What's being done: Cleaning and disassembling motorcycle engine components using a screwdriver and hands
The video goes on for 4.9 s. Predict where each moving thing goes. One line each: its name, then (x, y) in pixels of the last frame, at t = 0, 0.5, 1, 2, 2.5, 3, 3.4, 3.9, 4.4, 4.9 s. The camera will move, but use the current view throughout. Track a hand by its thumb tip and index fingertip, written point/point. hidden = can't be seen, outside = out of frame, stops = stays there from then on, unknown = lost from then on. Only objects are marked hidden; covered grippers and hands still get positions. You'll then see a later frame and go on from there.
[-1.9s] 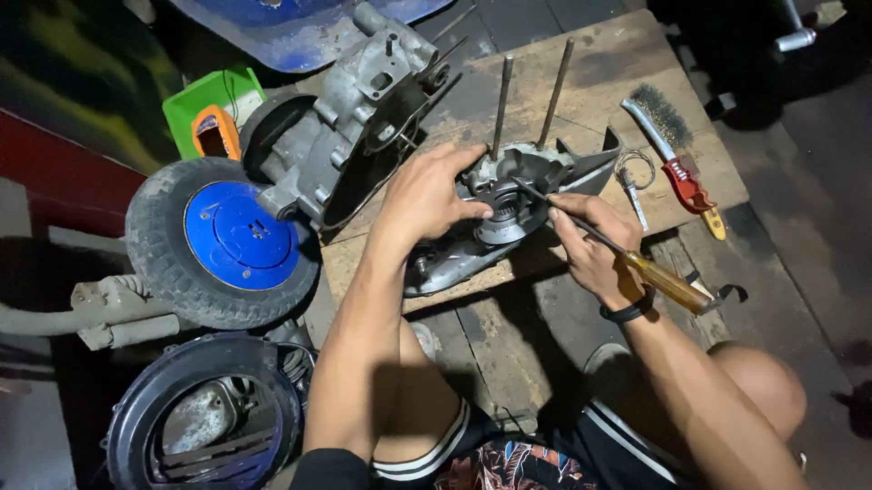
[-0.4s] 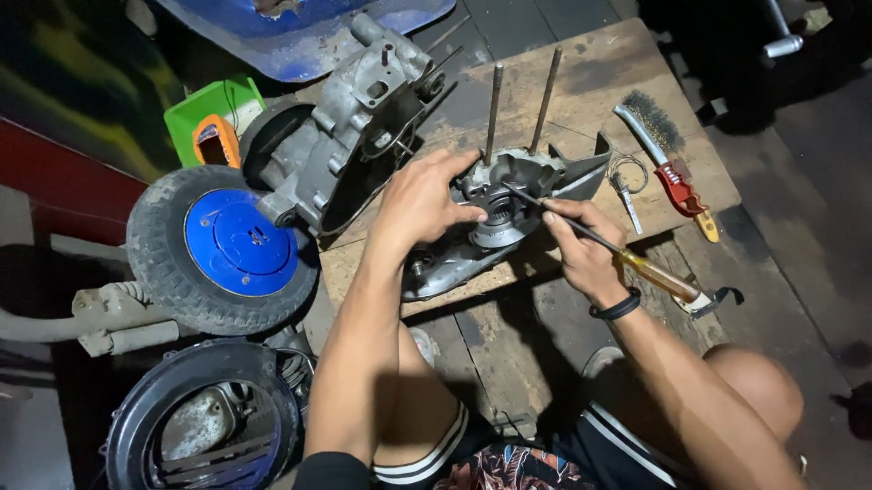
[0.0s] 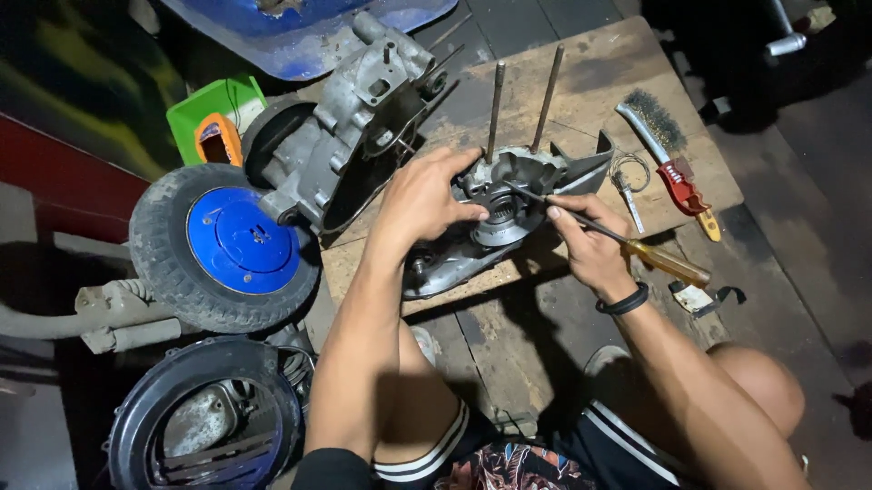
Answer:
amber-handled screwdriver: (613, 237) (607, 242) (605, 243) (767, 226) (701, 247) (718, 232) (699, 237) (710, 231) (690, 234) (685, 235)
left hand: (478, 214)/(477, 151) (477, 213)/(476, 151) (488, 209)/(476, 142) (466, 164)/(448, 183) (548, 270)/(546, 261) (501, 286)/(476, 279) (415, 239)/(400, 237) (391, 222)/(388, 213) (425, 224)/(418, 194) (427, 225)/(419, 194)
right hand: (551, 207)/(553, 195) (547, 211)/(547, 201) (566, 198)/(568, 190) (655, 190)/(653, 174) (612, 263)/(599, 253) (643, 200)/(645, 180) (637, 186)/(641, 168) (655, 182)/(663, 160) (639, 190)/(644, 170) (633, 192)/(637, 172)

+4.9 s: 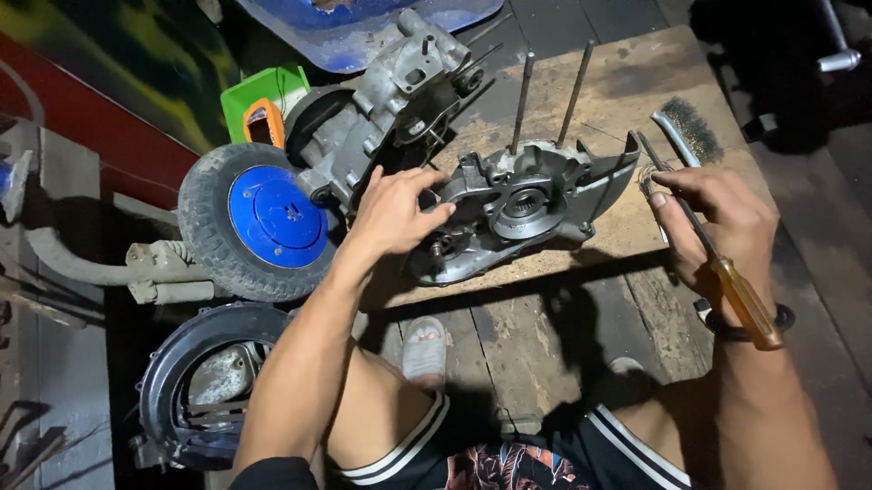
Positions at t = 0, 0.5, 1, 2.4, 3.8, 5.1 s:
amber-handled screwdriver: (708, 246) (714, 244) (733, 218) (672, 182) (664, 194) (664, 194)
crankcase half with two long studs: (520, 210) (520, 208) (520, 207) (515, 209) (507, 214) (503, 216)
small flat metal blade: (661, 229) (661, 229) (661, 229) hidden (546, 220) hidden
left hand: (447, 211)/(443, 181) (446, 207)/(442, 177) (453, 187)/(437, 154) (467, 169)/(458, 151) (490, 200)/(476, 155) (491, 208)/(482, 161)
right hand: (660, 197)/(666, 177) (665, 193)/(673, 171) (719, 167)/(727, 138) (662, 195)/(686, 202) (554, 201)/(565, 205) (552, 192)/(548, 193)

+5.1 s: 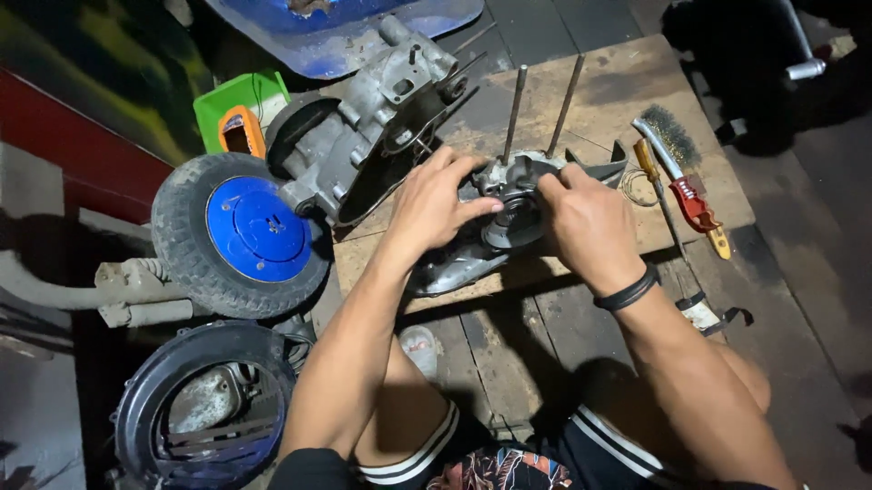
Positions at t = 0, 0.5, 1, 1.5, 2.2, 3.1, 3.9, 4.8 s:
left hand: (497, 213)/(484, 167) (499, 215)/(488, 168) (499, 217)/(487, 169) (500, 218)/(489, 169) (503, 218)/(491, 170) (505, 229)/(493, 175) stops
right hand: (556, 195)/(551, 196) (569, 199)/(562, 201) (575, 198)/(569, 203) (576, 199)/(571, 203) (573, 207)/(573, 209) (576, 230)/(581, 223) (571, 226)/(580, 229) (559, 228)/(568, 226)

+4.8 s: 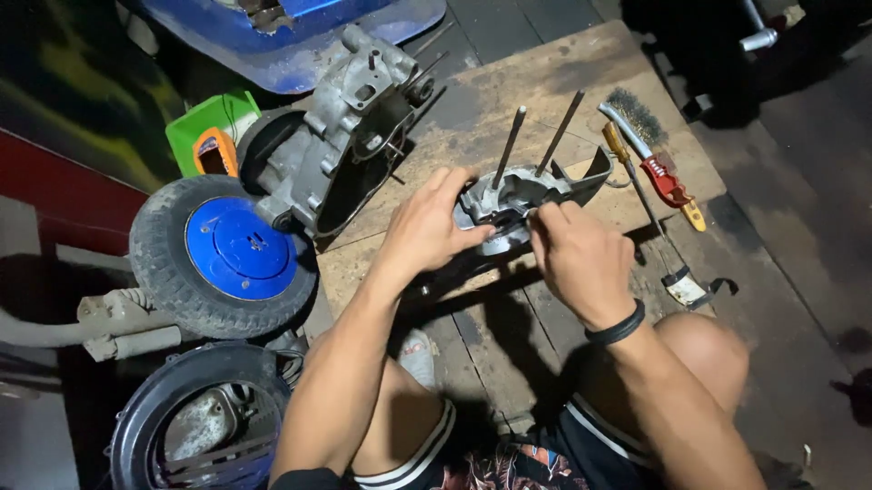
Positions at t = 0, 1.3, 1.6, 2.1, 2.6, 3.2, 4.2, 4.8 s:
right hand: (537, 225)/(546, 222) (521, 217)/(522, 212) (512, 223)/(516, 216) (514, 225)/(518, 218) (533, 209)/(532, 203) (527, 219)/(531, 214) (515, 210)/(526, 209) (516, 207)/(522, 200)

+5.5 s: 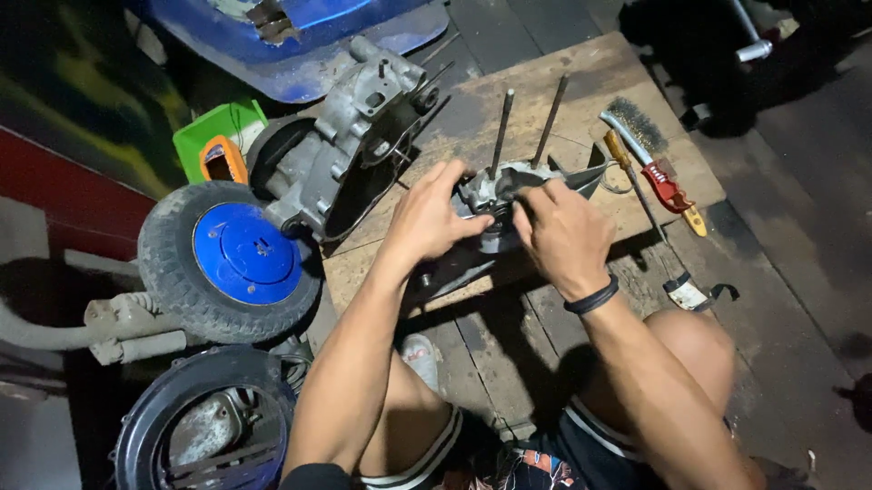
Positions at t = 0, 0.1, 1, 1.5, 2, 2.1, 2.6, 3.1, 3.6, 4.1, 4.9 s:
right hand: (519, 205)/(524, 198) (508, 211)/(513, 201) (516, 200)/(525, 189) (523, 191)/(524, 182) (517, 203)/(510, 193) (530, 194)/(519, 184) (528, 189)/(519, 185) (521, 201)/(508, 194) (523, 195)/(515, 190) (526, 191)/(518, 190) (528, 204)/(514, 204)

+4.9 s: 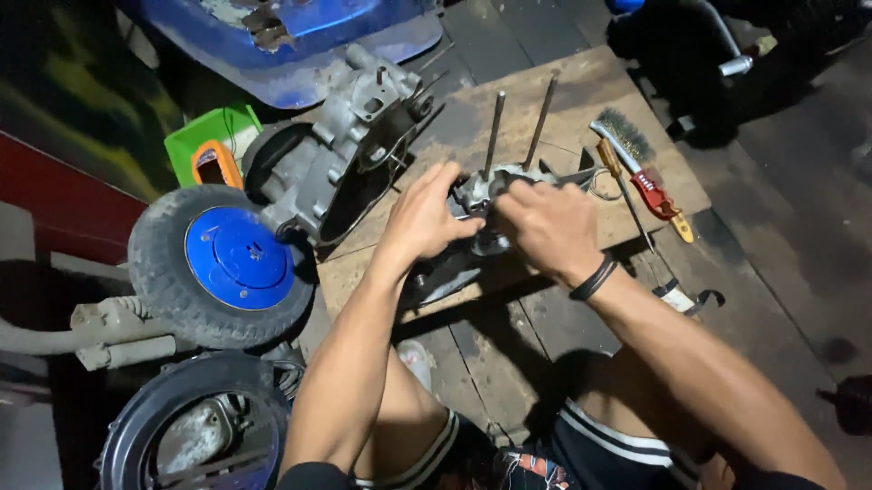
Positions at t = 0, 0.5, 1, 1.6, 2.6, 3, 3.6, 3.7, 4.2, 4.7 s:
right hand: (522, 208)/(508, 207) (523, 195)/(516, 199) (520, 197)/(516, 198) (526, 194)/(522, 194) (528, 191)/(523, 193) (543, 202)/(551, 200) (544, 198)/(549, 200) (548, 198)/(553, 202) (541, 198)/(537, 205) (537, 197)/(534, 200)

